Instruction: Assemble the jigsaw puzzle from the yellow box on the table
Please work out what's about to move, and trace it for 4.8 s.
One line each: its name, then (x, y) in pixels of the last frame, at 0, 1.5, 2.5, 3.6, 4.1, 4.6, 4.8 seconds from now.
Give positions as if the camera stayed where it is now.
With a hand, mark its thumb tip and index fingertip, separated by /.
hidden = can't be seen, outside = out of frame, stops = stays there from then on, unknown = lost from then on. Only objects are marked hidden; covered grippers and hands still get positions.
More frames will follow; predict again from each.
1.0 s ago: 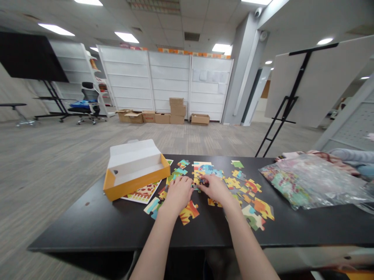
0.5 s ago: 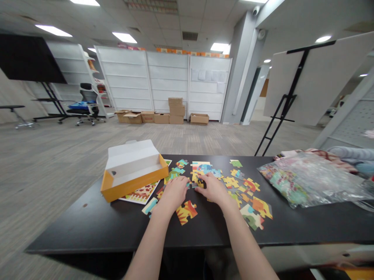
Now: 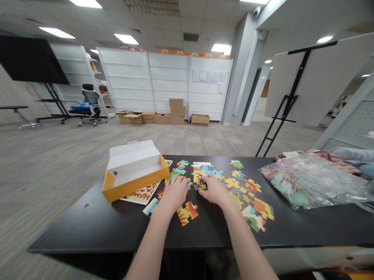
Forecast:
left hand: (186, 188)/(189, 184) (188, 186)/(191, 182) (191, 188)/(195, 186) (171, 186)/(168, 182) (179, 208)/(180, 202) (179, 229)/(179, 212) (184, 227)/(184, 211)
right hand: (199, 188)/(200, 178) (197, 187)/(200, 180) (199, 190)/(201, 185) (218, 199)/(215, 191) (195, 169)/(195, 171) (179, 168)/(185, 162) (182, 165)/(185, 157)

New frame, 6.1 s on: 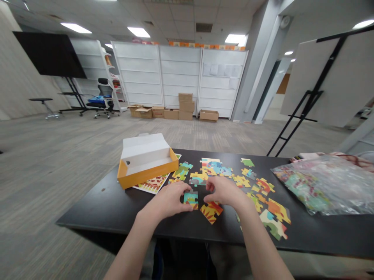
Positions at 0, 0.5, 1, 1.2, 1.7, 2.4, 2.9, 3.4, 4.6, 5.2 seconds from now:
teal puzzle piece with grass pattern: (191, 200) (192, 200) (194, 207) (194, 207) (193, 207) (193, 207) (193, 208) (190, 206) (189, 206) (194, 208)
orange puzzle piece with red leaves: (212, 211) (212, 209) (216, 204) stops
left hand: (192, 208)/(192, 192) (193, 211)/(193, 193) (195, 219)/(195, 198) (190, 202)/(188, 190) (171, 182)/(169, 181) (178, 188)/(178, 181) (189, 216)/(189, 196) (193, 215)/(195, 199) (191, 215)/(195, 197) (197, 222)/(201, 195)
right hand: (206, 200)/(208, 192) (215, 222)/(212, 197) (219, 216)/(213, 195) (215, 217)/(212, 195) (216, 214)/(212, 196) (217, 214)/(211, 197) (216, 215)/(211, 197) (216, 215)/(212, 197) (250, 174)/(251, 169) (250, 171)/(251, 169)

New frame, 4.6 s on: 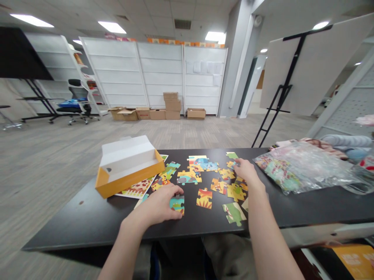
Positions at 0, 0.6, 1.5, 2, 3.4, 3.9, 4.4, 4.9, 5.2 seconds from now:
teal puzzle piece with grass pattern: (177, 205) (183, 207) stops
green, teal and gray puzzle piece: (233, 165) (235, 166) (194, 182) (193, 183) (192, 180) (195, 180) stops
yellow and turquoise puzzle piece: (166, 173) (166, 173) (166, 173) (166, 173) (169, 170) (175, 178) (176, 179) stops
left hand: (179, 213)/(183, 196) (186, 219)/(189, 192) (183, 218)/(184, 194) (187, 212)/(185, 194) (162, 173)/(166, 164) (170, 178)/(173, 172) (178, 182)/(174, 176) (179, 185)/(175, 179) (180, 185)/(177, 179)
right hand: (234, 166)/(235, 162) (234, 163)/(235, 161) (200, 179)/(200, 177) (200, 181)/(199, 178) (190, 188)/(189, 183) (194, 190)/(193, 184) (196, 189)/(194, 184) stops

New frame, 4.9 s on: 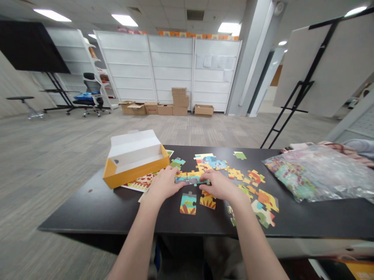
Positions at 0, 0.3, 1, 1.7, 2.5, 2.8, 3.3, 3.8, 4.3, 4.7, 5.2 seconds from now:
teal puzzle piece with grass pattern: (188, 203) (188, 203) (188, 203) (188, 203) (189, 204) (189, 203) (188, 191) (188, 191) (184, 188) (183, 187) hidden
left hand: (183, 182)/(179, 175) (184, 182)/(182, 175) (188, 181)/(186, 168) (185, 180)/(186, 173) (189, 208)/(190, 193) (185, 212)/(189, 197) (185, 198)/(189, 190) (187, 197)/(189, 190) (181, 193)/(187, 186) (183, 192)/(188, 185) (208, 210)/(210, 190)
right hand: (201, 186)/(200, 183) (202, 187)/(200, 184) (205, 185)/(204, 183) (194, 189)/(191, 184) (199, 180)/(196, 177) (198, 180)/(196, 176) (198, 180)/(196, 176) (200, 181)/(196, 176) (196, 179)/(194, 176) (199, 177)/(195, 171) (227, 177)/(224, 175)

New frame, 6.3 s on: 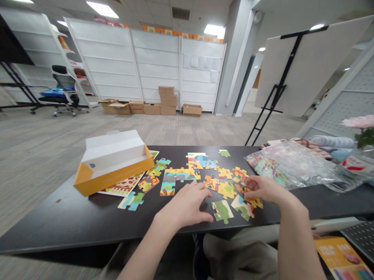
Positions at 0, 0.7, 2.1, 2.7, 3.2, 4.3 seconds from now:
cream, green and blue puzzle piece: (243, 207) (239, 204) (194, 177) (180, 153) (186, 156) (189, 155)
green and cream puzzle piece: (222, 211) (215, 203) (210, 202) stops
left hand: (213, 222)/(211, 200) (214, 209)/(214, 198) (190, 186)/(195, 174) (178, 156)/(182, 155) (181, 159)/(185, 158) (147, 164)/(153, 162)
right hand: (246, 195)/(246, 187) (238, 213)/(237, 197) (196, 168)/(195, 168) (199, 164)/(199, 166) (196, 168)/(196, 169) (212, 164)/(209, 166)

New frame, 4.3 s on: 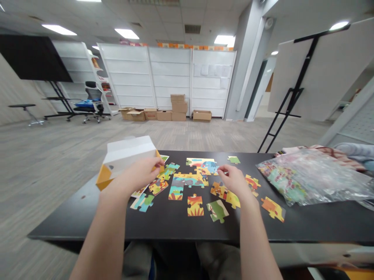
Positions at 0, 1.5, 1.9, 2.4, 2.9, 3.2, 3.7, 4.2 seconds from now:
green and cream puzzle piece: (217, 210) (189, 158) (185, 160) (185, 161) stops
left hand: (158, 168)/(164, 166) (185, 155)/(189, 152) (179, 156)/(181, 154) (182, 160)/(180, 156) (187, 161)/(186, 161) (185, 161)/(186, 160) (181, 160)/(182, 158) (179, 167)/(177, 162)
right hand: (220, 171)/(217, 173) (218, 174)/(217, 176) (215, 173)/(214, 176) (213, 176)/(212, 178) (200, 180)/(200, 179) (199, 185)/(199, 180) (203, 184)/(204, 179) (203, 184)/(204, 179)

